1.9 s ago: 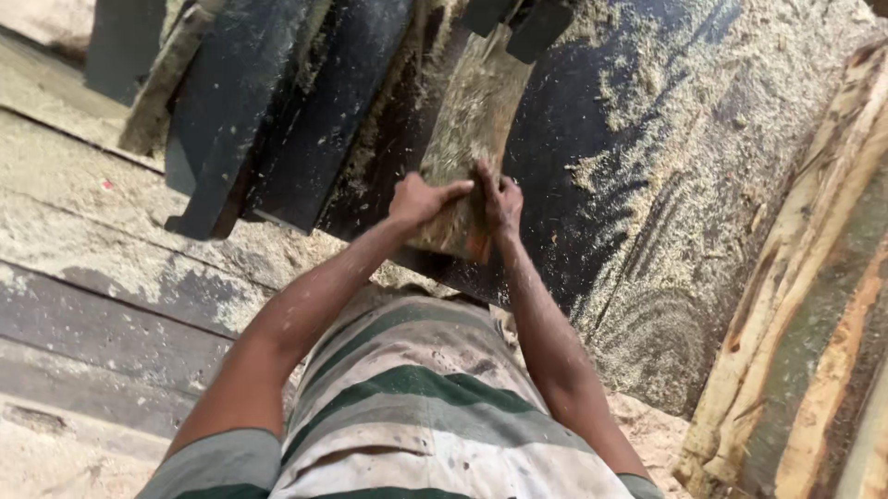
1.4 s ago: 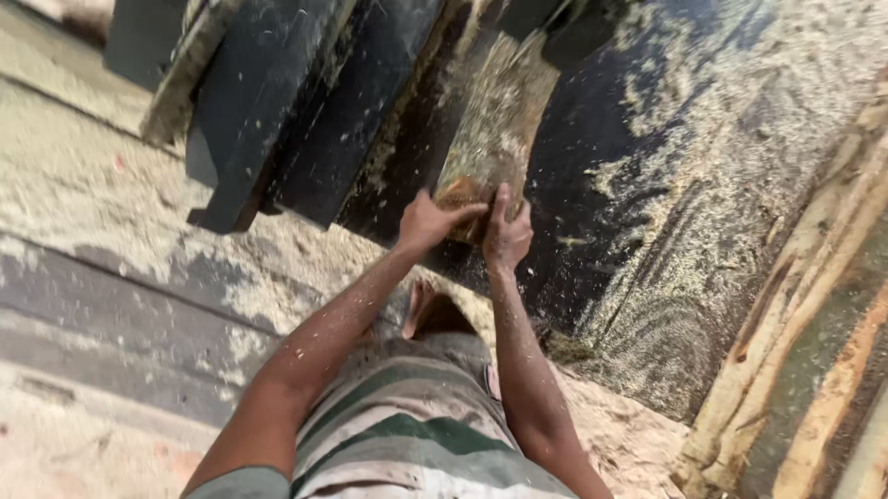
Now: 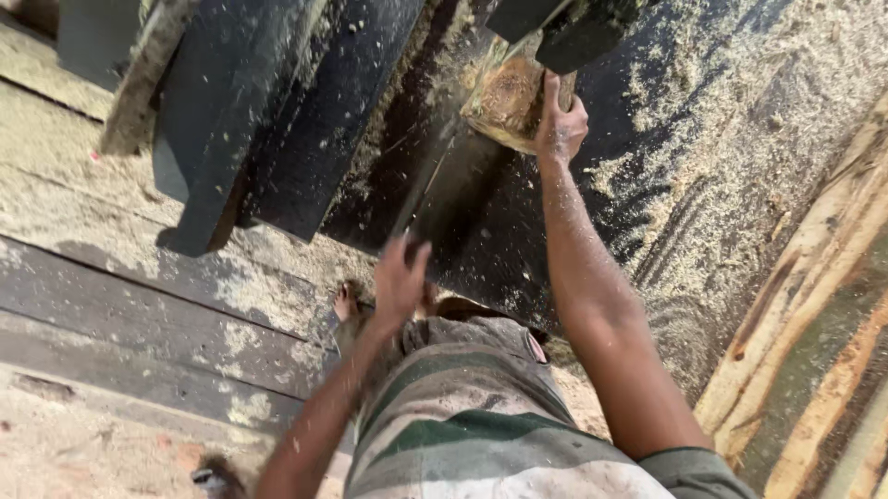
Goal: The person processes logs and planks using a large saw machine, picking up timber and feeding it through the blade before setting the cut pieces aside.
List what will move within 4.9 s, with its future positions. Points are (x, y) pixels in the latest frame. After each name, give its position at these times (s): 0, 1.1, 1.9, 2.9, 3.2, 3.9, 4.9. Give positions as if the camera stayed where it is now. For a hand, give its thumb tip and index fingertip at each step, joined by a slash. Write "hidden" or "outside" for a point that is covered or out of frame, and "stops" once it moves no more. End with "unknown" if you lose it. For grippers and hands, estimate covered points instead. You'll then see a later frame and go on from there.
thick log with orange marks: (516, 90) (651, 9) (651, 9) (571, 108) (533, 145) (480, 295) (393, 317)
left hand: (427, 248)/(417, 242) (322, 405)/(317, 405) (402, 306)/(394, 295) (551, 156)/(518, 135) (512, 202)/(489, 188) (404, 414)/(402, 384) (308, 466)/(300, 414)
right hand: (550, 82)/(561, 100) (602, 217)/(655, 209) (621, 275)/(643, 272) (579, 155)/(581, 169) (543, 201)/(555, 213) (437, 423)/(442, 431) (371, 397)/(396, 383)

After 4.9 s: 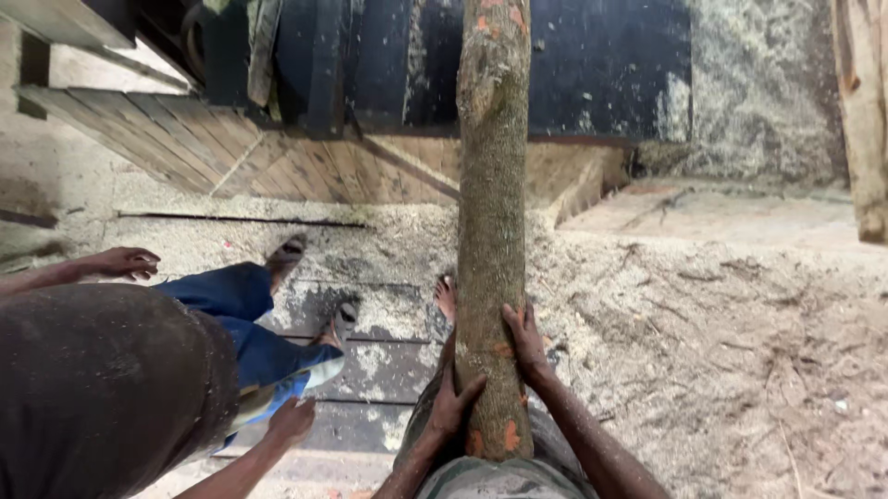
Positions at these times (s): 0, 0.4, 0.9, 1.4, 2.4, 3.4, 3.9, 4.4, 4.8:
thick log with orange marks: (493, 208) (506, 176) (508, 132) (548, 34) outside outside outside outside outside
long black spacer bar: (329, 67) (329, 67) (329, 67) (329, 67) (329, 67) (329, 67) (329, 67) (394, 131) (425, 179)
left hand: (484, 380)/(458, 349) (485, 363)/(463, 332) (503, 320)/(465, 289) (560, 233)/(482, 201) (535, 56)/(490, 65) outside/(497, 11) (383, 155)/(322, 148) (422, 243)/(399, 258) (416, 265)/(411, 272)
right hand: (510, 308)/(527, 295) (515, 293)/(525, 281) (531, 250)/(551, 244) (552, 154)/(573, 151) (561, 46)/(567, 44) outside outside (488, 85)/(497, 81) (424, 212)/(445, 189)

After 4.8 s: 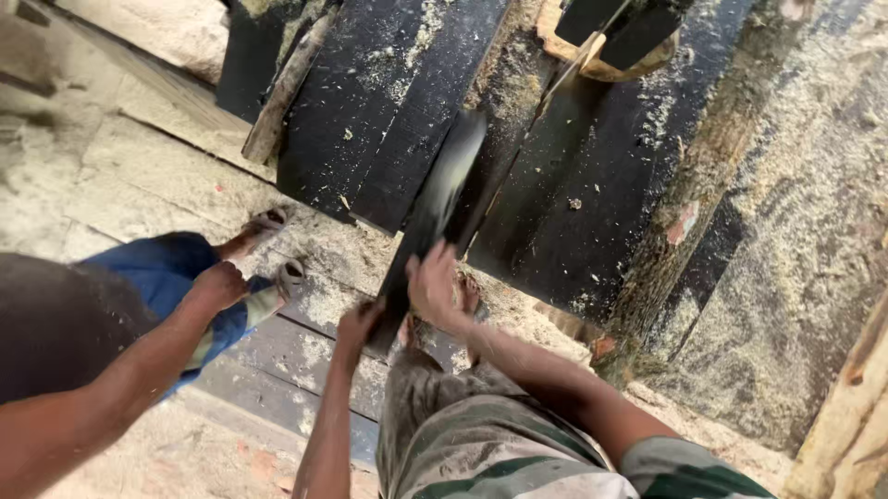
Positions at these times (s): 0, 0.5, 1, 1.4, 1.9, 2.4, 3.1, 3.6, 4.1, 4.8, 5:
thick log with orange marks: (631, 58) (631, 58) (543, 257) (485, 321) (457, 296) (479, 254) (530, 204) (579, 114) (587, 108) (584, 116) (599, 96)
long black spacer bar: (430, 222) (492, 132) stops
left hand: (384, 300)/(377, 301) (395, 343)/(379, 338) (459, 333)/(463, 348) (371, 408)/(402, 416) (362, 394)/(397, 409) (381, 350)/(402, 362) (436, 296)/(433, 291) (502, 232)/(501, 202) (520, 151)/(533, 137) (527, 124)/(542, 115) (555, 81)/(568, 78)
right hand: (414, 259)/(441, 245) (529, 222)/(525, 215) (459, 375)/(526, 350) (496, 312)/(529, 306) (462, 282)/(505, 272) (480, 243)/(530, 233) (482, 272)/(547, 256) (514, 205)/(548, 194) (598, 203)/(607, 194) (568, 273)/(597, 250) (576, 266)/(605, 244)

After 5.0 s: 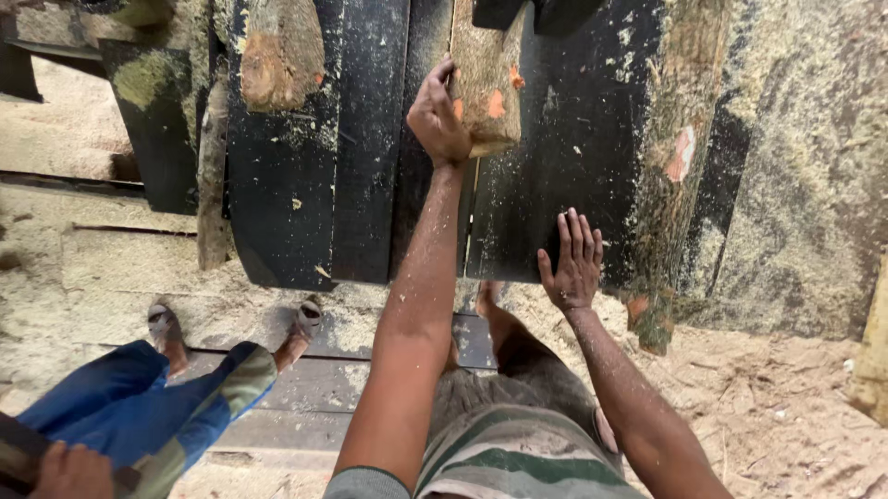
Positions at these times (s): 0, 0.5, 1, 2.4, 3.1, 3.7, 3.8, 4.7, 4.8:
thick log with orange marks: (486, 76) (504, 51) (501, 48) (501, 48) (562, 267) (514, 313) (495, 324) (433, 338) (434, 321)
left hand: (432, 80)/(448, 63) (446, 6)/outside (246, 332)/(283, 311) (434, 360)/(426, 357) (449, 396)/(438, 394) (492, 387)/(490, 370) (466, 406)/(466, 389) (405, 469)/(399, 433) (412, 450)/(404, 409)
right hand: (542, 248)/(563, 214) (546, 239)/(567, 207) (554, 255)/(583, 219) (736, 265)/(776, 276) (584, 393)/(605, 338) (556, 379)/(559, 357) (521, 372)/(532, 343) (434, 379)/(464, 339) (442, 358)/(469, 316)

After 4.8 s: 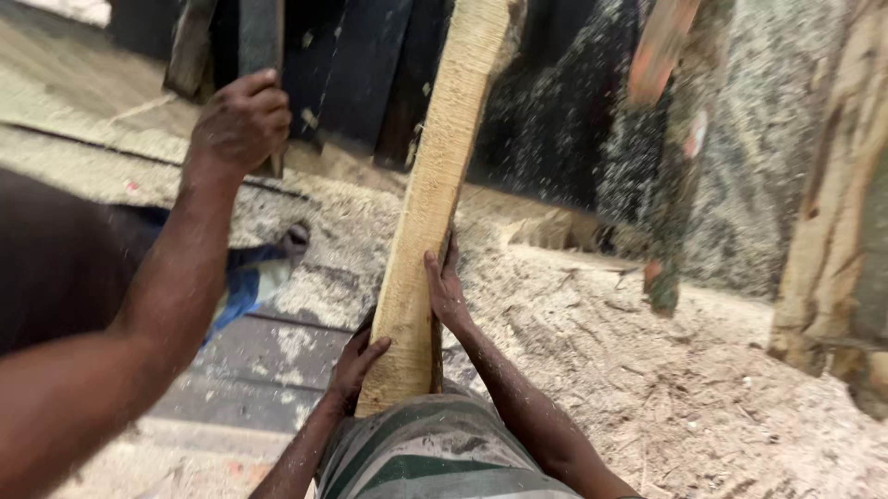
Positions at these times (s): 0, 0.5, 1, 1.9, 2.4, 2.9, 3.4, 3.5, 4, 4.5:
thick log with orange marks: (433, 201) (501, 33) outside outside outside stops
bark slab with orange tip: (662, 49) (662, 49) (662, 49) (662, 49) (662, 49) (625, 133) (505, 213) (495, 231) (396, 247) (441, 193)
left hand: (388, 348)/(381, 323) (491, 239)/(443, 166) (513, 126)/(459, 41) (456, 148)/(458, 117) (356, 357)/(351, 358) (435, 274)/(423, 270) (471, 323)/(467, 322) (454, 337)/(454, 333) (355, 378)/(359, 369) (400, 346)/(376, 312)
right hand: (430, 263)/(457, 239) (446, 173)/(498, 149) (465, 59)/(512, 41) outside (596, 89)/(644, 91) (584, 242)/(580, 223) (530, 338)/(547, 327) (491, 337)/(518, 318) (377, 352)/(407, 310) (403, 315)/(444, 268)

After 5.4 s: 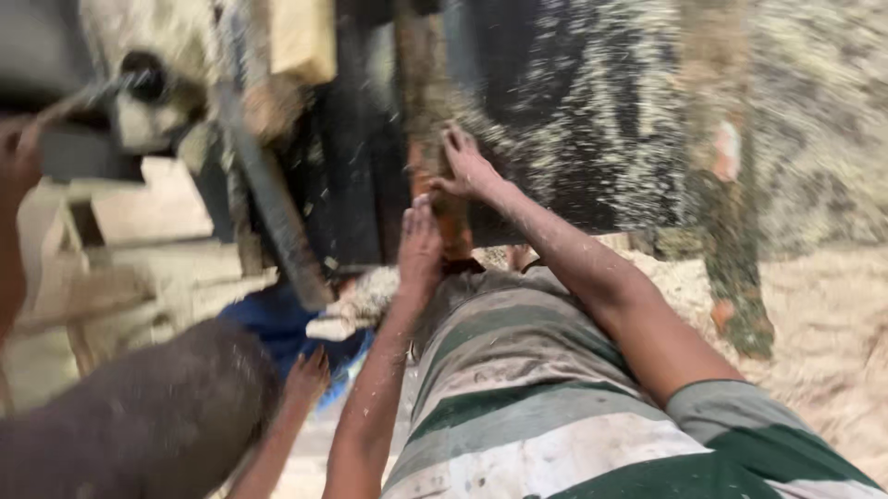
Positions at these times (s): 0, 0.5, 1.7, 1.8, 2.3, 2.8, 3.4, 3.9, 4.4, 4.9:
bark slab with orange tip: (430, 118) (773, 211) (773, 211) (773, 211) (773, 211) (773, 211) (773, 211) (773, 211) (773, 211) hidden
rough bark slab with white patch: (724, 152) (724, 152) (496, 260) (484, 266) (461, 263) (466, 201) (470, 132) (473, 126) (472, 99) hidden
left hand: (434, 246)/(430, 213) (461, 266)/(459, 240) (477, 436)/(460, 405) (473, 445)/(464, 422) (471, 436)/(475, 429) (474, 378)/(440, 349) (474, 253)/(451, 206) (497, 291)/(466, 243) (473, 242)/(453, 218) (428, 343)/(422, 339)
right hand: (434, 183)/(453, 132) (748, 277)/(803, 279) (479, 405)/(506, 360) (475, 416)/(499, 371) (467, 404)/(482, 359) (468, 325)/(487, 283) (476, 190)/(491, 147) (502, 281)/(499, 222) (499, 158)/(491, 119) (547, 183)/(585, 144)

